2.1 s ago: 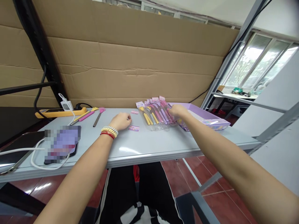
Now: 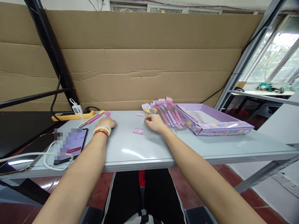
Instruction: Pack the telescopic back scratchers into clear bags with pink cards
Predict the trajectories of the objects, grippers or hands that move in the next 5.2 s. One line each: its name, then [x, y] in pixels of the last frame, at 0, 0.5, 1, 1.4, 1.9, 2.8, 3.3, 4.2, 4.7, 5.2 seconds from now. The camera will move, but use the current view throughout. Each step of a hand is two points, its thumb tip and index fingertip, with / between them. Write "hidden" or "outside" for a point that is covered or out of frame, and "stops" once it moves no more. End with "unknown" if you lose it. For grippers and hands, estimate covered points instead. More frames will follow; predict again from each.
telescopic back scratcher with pink claw: [106, 118] [138, 109] [146, 115] [155, 111] [152, 113] [148, 114] [185, 106] [170, 111] [172, 114] [175, 116]
left hand: [114, 124]/[110, 123] [129, 117]/[130, 120] [135, 120]/[137, 118] [131, 123]/[131, 121] [108, 119]/[100, 117] [143, 117]/[140, 119] [118, 113]/[118, 114] [119, 115]/[116, 116] [113, 117]/[116, 115] [114, 120]/[114, 118]
right hand: [146, 121]/[144, 123] [142, 118]/[143, 121] [143, 112]/[142, 115] [155, 101]/[153, 110] [150, 105]/[150, 113] [147, 105]/[145, 113] [251, 94]/[256, 98] [254, 106]/[257, 101] outside/[257, 101] outside/[258, 102]

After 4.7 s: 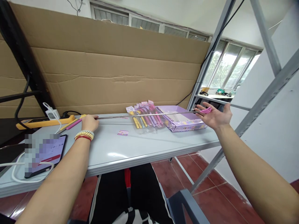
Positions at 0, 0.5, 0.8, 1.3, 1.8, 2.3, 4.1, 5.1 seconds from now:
telescopic back scratcher with pink claw: [151, 115] [154, 117] [153, 116] [153, 115] [145, 117] [128, 117] [141, 114] [147, 112]
pink handle sleeve: [74, 124] [74, 124] [74, 124] [74, 124] [74, 124] [74, 124] [83, 123] [123, 118]
left hand: [97, 121]/[99, 119] [97, 124]/[97, 122] [95, 124]/[97, 122] [102, 118]/[98, 121] [124, 122]/[122, 123] [118, 124]/[117, 123] [89, 122]/[86, 121] [122, 119]/[123, 121]
right hand: [229, 102]/[207, 103] [231, 104]/[208, 104] [230, 104]/[205, 104] [222, 105]/[202, 106] [163, 105]/[157, 107] [134, 109]/[131, 113] [139, 107]/[138, 114] [148, 108]/[147, 111]

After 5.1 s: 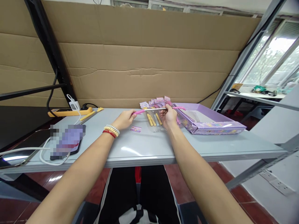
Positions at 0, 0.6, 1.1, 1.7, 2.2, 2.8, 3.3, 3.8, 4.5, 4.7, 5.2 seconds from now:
telescopic back scratcher with pink claw: [163, 109] [159, 111] [165, 117] [164, 116] [164, 118] [146, 111] [144, 109] [164, 125] [169, 127] [166, 125] [167, 122]
pink handle sleeve: [137, 113] [145, 117] [153, 121] [155, 123] [154, 126] hidden hidden [152, 140] [158, 140] [157, 140] [152, 127]
left hand: [136, 114]/[137, 116] [144, 119]/[141, 124] [155, 122]/[147, 129] [156, 124]/[151, 131] [157, 128]/[153, 132] [150, 119]/[150, 120] [148, 118]/[147, 118] [166, 144]/[161, 145] [162, 144]/[159, 149] [161, 143]/[159, 149] [159, 127]/[162, 124]
right hand: [165, 104]/[164, 107] [156, 105]/[155, 110] [181, 106]/[178, 114] [183, 102]/[173, 110] [172, 98]/[173, 108] [141, 89]/[147, 102] [143, 86]/[147, 101] [163, 93]/[170, 106] [167, 98]/[176, 110] [162, 98]/[172, 108] [187, 107]/[178, 114]

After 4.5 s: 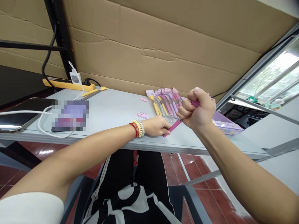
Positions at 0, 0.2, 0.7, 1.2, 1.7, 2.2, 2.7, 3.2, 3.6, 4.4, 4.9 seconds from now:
telescopic back scratcher with pink claw: [183, 117] [180, 116] [179, 113] [158, 109] [188, 108] [171, 100] [171, 103] [166, 104] [149, 104] [174, 105] [172, 103]
pink handle sleeve: [172, 128] [171, 128] [165, 116] [144, 108] [120, 89] [110, 87] [110, 88] [137, 102] [135, 100] [115, 88] [114, 88]
left hand: [169, 134]/[165, 138] [168, 133]/[165, 137] [169, 116]/[171, 114] [154, 110]/[152, 110] [130, 90]/[131, 92] [121, 90]/[121, 91] [124, 94]/[122, 93] [152, 105]/[150, 106] [149, 105]/[149, 105] [127, 91]/[128, 93] [126, 92]/[126, 91]
right hand: [193, 86]/[197, 101] [185, 85]/[192, 98] [205, 101]/[192, 106] [164, 104]/[163, 109] [239, 121]/[239, 124] [229, 109]/[226, 110] [240, 107]/[227, 111] [197, 93]/[193, 103] [158, 102]/[161, 108] [236, 116]/[235, 120] [240, 116]/[232, 115]

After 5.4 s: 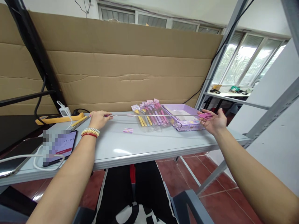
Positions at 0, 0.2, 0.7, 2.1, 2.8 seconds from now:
telescopic back scratcher with pink claw: [152, 115] [152, 115] [142, 121] [151, 118] [153, 116]
pink handle sleeve: [100, 115] [100, 116] [126, 122] [98, 114] [100, 116]
left hand: [112, 117]/[112, 116] [112, 117]/[112, 116] [140, 123]/[138, 123] [110, 115]/[109, 116] [110, 114]/[111, 119]
right hand: [222, 109]/[203, 111] [222, 110]/[204, 111] [161, 115]/[157, 118] [225, 108]/[206, 110] [227, 111]/[206, 111]

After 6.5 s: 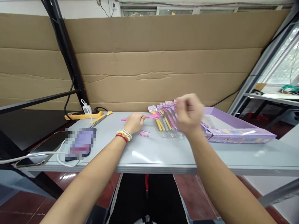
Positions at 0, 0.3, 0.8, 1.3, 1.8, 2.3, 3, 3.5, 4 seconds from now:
telescopic back scratcher with pink claw: [142, 118] [147, 119] [161, 116] [168, 114] [168, 120] [167, 122] [150, 111] [136, 111] [136, 110]
pink handle sleeve: [132, 119] [136, 118] [149, 119] [156, 117] [172, 132] [172, 131] [151, 123] [135, 116] [134, 116]
clear plastic bag: hidden hidden hidden hidden hidden hidden hidden [206, 120] [208, 112]
left hand: [145, 116]/[144, 121] [151, 118]/[149, 121] [149, 118]/[146, 124] [144, 116]/[144, 120] [130, 119]/[128, 117] [125, 118]/[121, 118] [152, 113]/[151, 119] [137, 109]/[137, 117] [137, 110]/[137, 118]

